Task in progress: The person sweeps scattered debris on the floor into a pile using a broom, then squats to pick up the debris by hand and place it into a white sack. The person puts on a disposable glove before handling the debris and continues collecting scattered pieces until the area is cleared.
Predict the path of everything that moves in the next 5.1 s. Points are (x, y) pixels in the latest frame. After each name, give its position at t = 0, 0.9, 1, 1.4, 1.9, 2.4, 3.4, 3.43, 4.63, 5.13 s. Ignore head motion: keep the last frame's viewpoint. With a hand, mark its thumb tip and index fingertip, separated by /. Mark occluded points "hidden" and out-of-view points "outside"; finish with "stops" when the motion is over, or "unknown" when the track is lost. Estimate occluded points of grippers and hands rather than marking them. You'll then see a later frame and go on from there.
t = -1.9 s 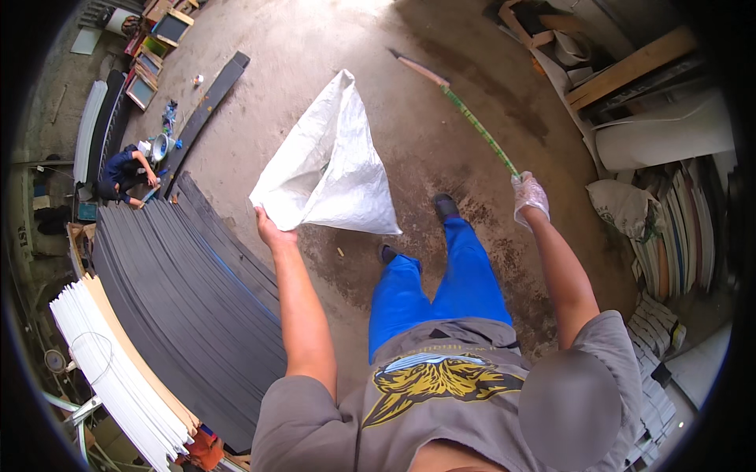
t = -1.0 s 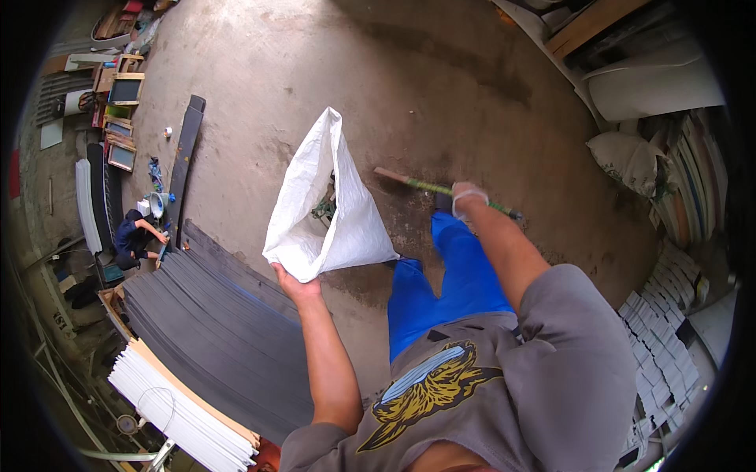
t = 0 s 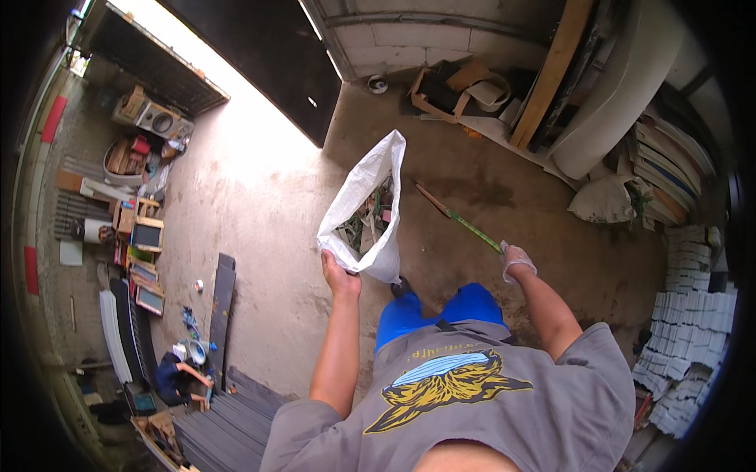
white woven sack with red print: (366, 215) (397, 108) (395, 95) (393, 53) (398, 54) (397, 59) (405, 57) (400, 57) (413, 42) (413, 42)
green-handled broom: (470, 228) (481, 154) (483, 143) (471, 102) (469, 99) (461, 90) (461, 68) (456, 68) (493, 88) (493, 88)
clear disposable glove: (515, 262) (508, 148) (510, 133) (495, 84) (487, 70) (472, 59) (465, 49) (461, 49) (473, 52) (488, 72)
left hand: (322, 248)/(327, 236) (338, 102)/(350, 102) (339, 91)/(350, 91) (352, 55)/(363, 55) (367, 63)/(370, 70) (375, 65)/(370, 72) (387, 67)/(384, 73) (387, 67)/(383, 74) (447, 34)/(448, 41) (482, 55)/(477, 61)
right hand: (503, 249)/(507, 251) (497, 143)/(496, 140) (497, 127)/(497, 125) (487, 81)/(487, 82) (478, 68)/(480, 71) (470, 63)/(470, 64) (454, 47)/(457, 47) (453, 46)/(455, 46) (454, 43)/(455, 31) (469, 64)/(474, 49)

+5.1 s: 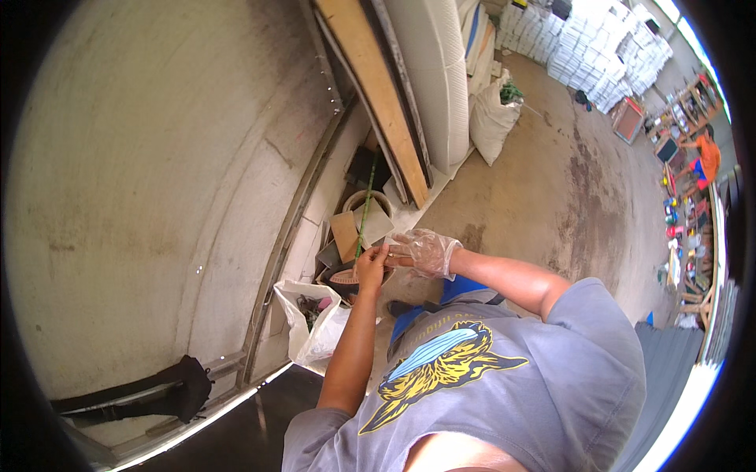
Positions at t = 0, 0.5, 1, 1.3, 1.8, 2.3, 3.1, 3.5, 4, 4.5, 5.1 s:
clear disposable glove: (423, 253) (484, 244) (528, 239) (533, 238) (526, 222) (534, 206) (518, 160) (498, 121) (496, 120) (489, 110) hidden
left hand: (383, 243)/(388, 251) (459, 219)/(458, 229) (502, 197)/(500, 208) (521, 211)/(520, 219) (509, 192)/(509, 202) (528, 204)/(524, 207) (519, 162)/(521, 165) (499, 114)/(500, 117) (497, 111)/(493, 113) (494, 108)/(484, 111) (490, 117)/(486, 118)
right hand: (411, 277)/(387, 260) (470, 258)/(459, 242) (524, 244)/(519, 228) (529, 239)/(531, 221) (531, 243)/(528, 222) (540, 226)/(543, 207) (530, 166)/(526, 162) (535, 129)/(534, 125) (527, 98)/(528, 101) (515, 109)/(520, 113) (527, 111)/(525, 111)

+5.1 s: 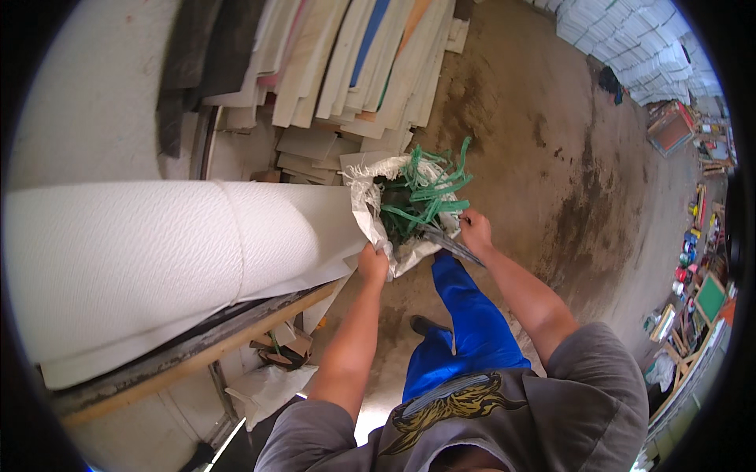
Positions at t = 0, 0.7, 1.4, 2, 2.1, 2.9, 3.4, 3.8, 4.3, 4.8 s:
frayed sack of green strips: (408, 210) (378, 318) (311, 385) (311, 362) (313, 360) (329, 363) (330, 345) (320, 347) (337, 344) (338, 352)
clear disposable glove: hidden hidden (352, 418) (343, 395) (342, 391) (355, 383) (362, 378) (339, 379) (355, 371) (352, 380)
left hand: (381, 247)/(376, 246) (380, 381)/(383, 377) (329, 414)/(340, 414) (325, 388)/(336, 391) (323, 382)/(334, 386) (338, 384)/(349, 386) (346, 366)/(354, 367) (326, 371)/(330, 367) (341, 360)/(345, 361) (339, 374)/(347, 373)
right hand: (463, 220)/(461, 217) (410, 317)/(408, 315) (298, 380)/(294, 377) (288, 352)/(286, 351) (286, 348)/(286, 348) (290, 347)/(292, 344) (296, 333)/(299, 328) (300, 332)/(300, 327) (299, 276)/(302, 277) (276, 276)/(282, 279)

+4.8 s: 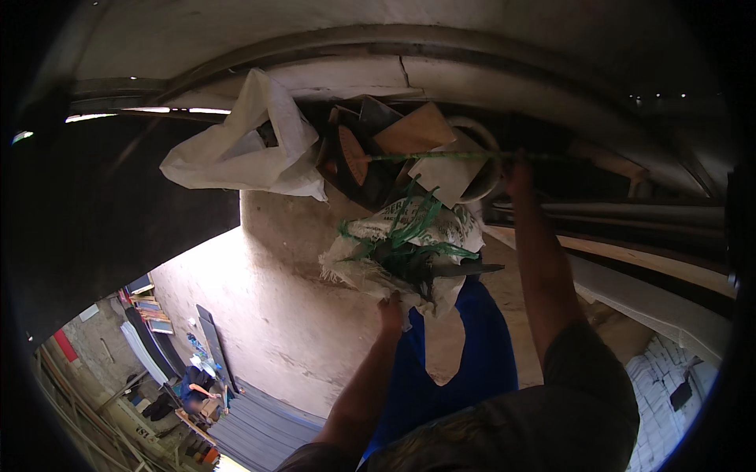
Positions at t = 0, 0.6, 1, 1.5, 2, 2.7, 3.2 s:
white woven sack with red print: (250, 144) (250, 144) (250, 144) (250, 144) (250, 144) (249, 154) (157, 217)
green-handled broom: (437, 155) (397, 82) (346, 89) stops
frayed sack of green strips: (402, 251) (426, 222) (412, 230) (411, 236) (396, 251) (389, 258) (389, 258)
clear disposable glove: (405, 319) (414, 320) (408, 293) (408, 304) hidden hidden hidden
left hand: (397, 292)/(400, 298) (405, 294)/(408, 302) (407, 281)/(405, 284) (395, 281)/(402, 286) (325, 256)/(347, 254) (246, 167)/(258, 174) (185, 267)/(195, 260)
right hand: (518, 149)/(509, 153) (409, 61)/(423, 54) (355, 84)/(366, 69) (389, 217)/(393, 198) (380, 244)/(378, 232) (245, 183)/(239, 157) (130, 238)/(122, 214)

